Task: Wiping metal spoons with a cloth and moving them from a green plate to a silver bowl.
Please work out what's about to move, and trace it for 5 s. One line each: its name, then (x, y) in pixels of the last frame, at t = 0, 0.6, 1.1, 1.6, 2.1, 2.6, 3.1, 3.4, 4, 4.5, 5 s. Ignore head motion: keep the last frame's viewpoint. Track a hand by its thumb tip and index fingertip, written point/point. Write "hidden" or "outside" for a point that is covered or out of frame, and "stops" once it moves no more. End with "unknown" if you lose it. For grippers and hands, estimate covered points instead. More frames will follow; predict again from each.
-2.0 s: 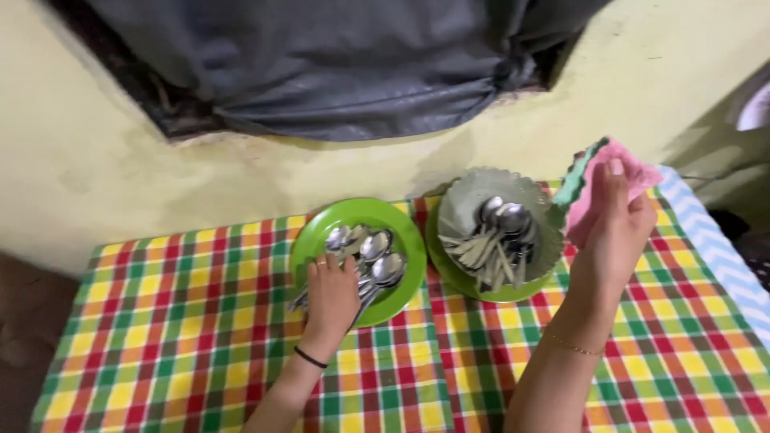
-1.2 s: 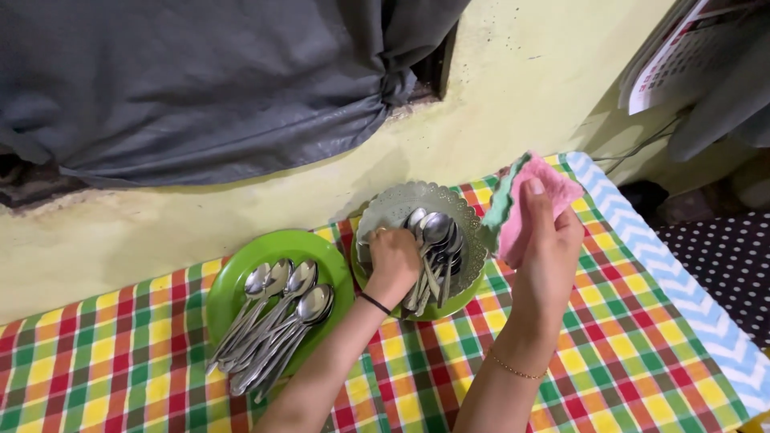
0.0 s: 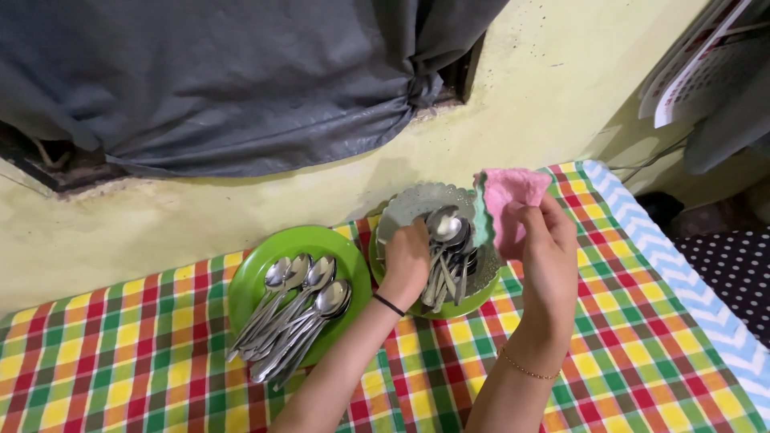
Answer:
pink and green cloth: (508, 207) (401, 185) (363, 204) (355, 215) (362, 216) (371, 214) (342, 229) (358, 223) (356, 222) (378, 215) (352, 225)
metal spoon: hidden (322, 230) (343, 251) (339, 256) (343, 260) (340, 263) (337, 247) (348, 247) (344, 252) (347, 266) (346, 249)
left hand: (414, 235)/(417, 232) (314, 254)/(335, 271) (354, 261)/(369, 269) (332, 268)/(352, 281) (338, 267)/(356, 286) (327, 284)/(344, 300) (327, 269)/(349, 284) (340, 272)/(361, 289) (332, 271)/(350, 291) (338, 281)/(352, 305) (335, 270)/(356, 285)
right hand: (517, 214)/(501, 199) (424, 177)/(414, 175) (364, 202)/(349, 204) (352, 199)/(335, 201) (365, 191)/(341, 195) (373, 200)/(354, 198) (332, 219)/(322, 233) (350, 218)/(334, 222) (350, 210)/(332, 217) (380, 206)/(363, 210) (351, 218)/(335, 226)

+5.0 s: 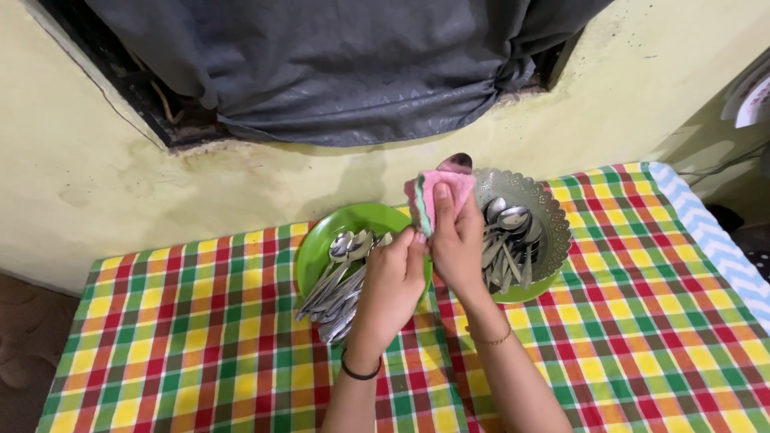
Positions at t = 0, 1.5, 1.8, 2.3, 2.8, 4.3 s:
pink and green cloth: (440, 197) (471, 193) (468, 193) (440, 203) (471, 193) (444, 188)
metal spoon: (428, 220) (436, 241) (429, 240) (430, 222) (431, 240) (436, 220)
left hand: (418, 239)/(434, 256) (425, 257)/(434, 281) (420, 255)/(425, 278) (419, 245)/(435, 261) (418, 252)/(431, 276) (433, 236)/(440, 260)
right hand: (441, 190)/(424, 197) (472, 185)/(455, 185) (464, 186)/(449, 190) (437, 198)/(421, 209) (473, 183)/(456, 186) (431, 187)/(433, 203)

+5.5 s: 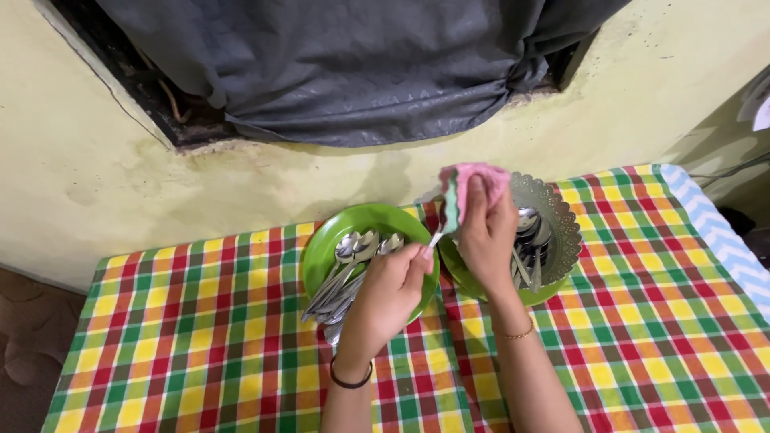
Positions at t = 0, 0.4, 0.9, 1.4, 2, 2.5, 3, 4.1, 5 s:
pink and green cloth: (472, 191) (467, 197) (467, 199) (457, 200) (451, 202) (464, 204) (462, 204) (452, 208) (471, 201)
metal spoon: (434, 238) (434, 239) (436, 240) (439, 225) (442, 215) (433, 238) (433, 238) (440, 220) (437, 239)
left hand: (423, 249)/(432, 277) (423, 249)/(432, 277) (427, 256)/(435, 282) (431, 242)/(440, 270) (433, 242)/(448, 258) (416, 253)/(426, 277) (423, 250)/(435, 277) (431, 249)/(444, 266) (429, 251)/(437, 278)
right hand: (476, 186)/(460, 182) (466, 183)/(449, 181) (468, 183)/(444, 192) (462, 189)/(440, 198) (447, 187)/(429, 203) (462, 191)/(446, 203) (454, 187)/(438, 198) (448, 191)/(428, 206) (464, 182)/(443, 186)

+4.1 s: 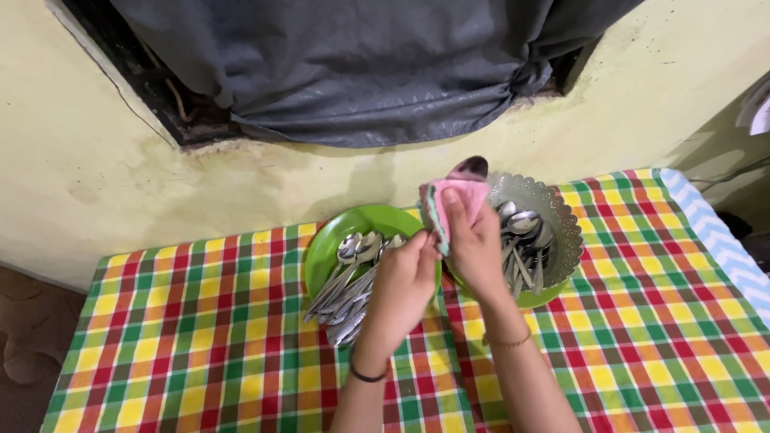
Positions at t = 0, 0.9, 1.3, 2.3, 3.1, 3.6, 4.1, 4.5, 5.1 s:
pink and green cloth: (454, 207) (473, 200) (468, 200) (451, 204) (457, 209) (467, 209) (470, 203) (485, 194) (462, 208)
metal spoon: (442, 219) (438, 238) (441, 230) (441, 220) (442, 231) stops
left hand: (432, 248)/(445, 264) (430, 249)/(438, 277) (433, 244)/(443, 272) (429, 248)/(445, 259) (430, 246)/(439, 276) (428, 251)/(431, 273) (435, 255)/(438, 274) (437, 252)/(441, 277) (423, 250)/(433, 274)
right hand: (449, 189)/(429, 204) (465, 181)/(444, 185) (462, 183)/(439, 192) (440, 197)/(431, 215) (454, 198)/(442, 213) (456, 200)/(454, 214) (465, 187)/(442, 189) (481, 184)/(459, 190) (452, 186)/(431, 196)

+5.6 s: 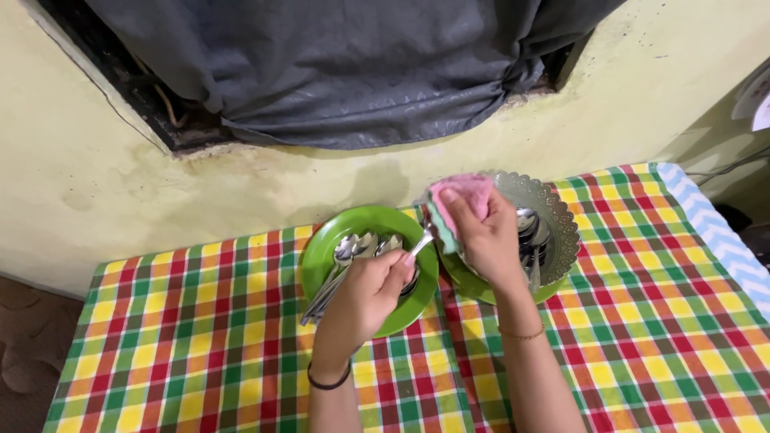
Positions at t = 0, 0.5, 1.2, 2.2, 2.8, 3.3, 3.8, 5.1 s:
pink and green cloth: (458, 207) (459, 201) (459, 210) (449, 225) (471, 211) (420, 266) (404, 293) (474, 184)
metal spoon: (426, 238) (434, 232) (458, 200) (457, 194) (462, 199) (404, 212) (331, 212) (422, 229)
left hand: (411, 261)/(407, 288) (424, 244)/(432, 273) (414, 251)/(420, 281) (416, 249)/(431, 261) (419, 249)/(431, 269) (388, 233)/(399, 224) (333, 219)/(358, 226) (413, 247)/(421, 254)
right hand: (445, 196)/(436, 200) (460, 190)/(438, 203) (448, 189)/(436, 205) (438, 212)/(444, 233) (466, 195)/(458, 204) (399, 256)/(392, 263) (379, 292)/(374, 301) (475, 182)/(461, 188)

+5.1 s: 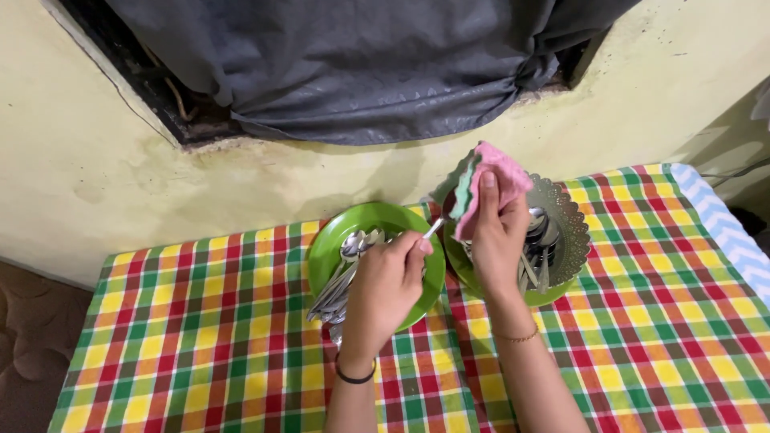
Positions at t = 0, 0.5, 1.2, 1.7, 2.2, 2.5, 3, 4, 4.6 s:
pink and green cloth: (487, 184) (459, 202) (480, 198) (468, 202) (461, 205) (478, 202) (484, 198) (483, 200) (468, 208)
metal spoon: (433, 229) (440, 220) (433, 235) (437, 228) (444, 218) (448, 230) (437, 237) (437, 236) (452, 217)
left hand: (424, 246)/(432, 253) (424, 247)/(436, 250) (421, 255)/(433, 260) (425, 247)/(438, 256) (430, 247)/(434, 261) (440, 250)/(446, 248) (425, 257)/(437, 263) (428, 258)/(434, 265) (433, 244)/(448, 252)
right hand: (489, 182)/(474, 188) (462, 179)/(440, 184) (488, 193)/(471, 204) (464, 181)/(444, 195) (454, 191)/(431, 202) (482, 183)/(458, 179) (494, 189)/(473, 202) (488, 182)/(462, 182) (457, 186)/(441, 204)

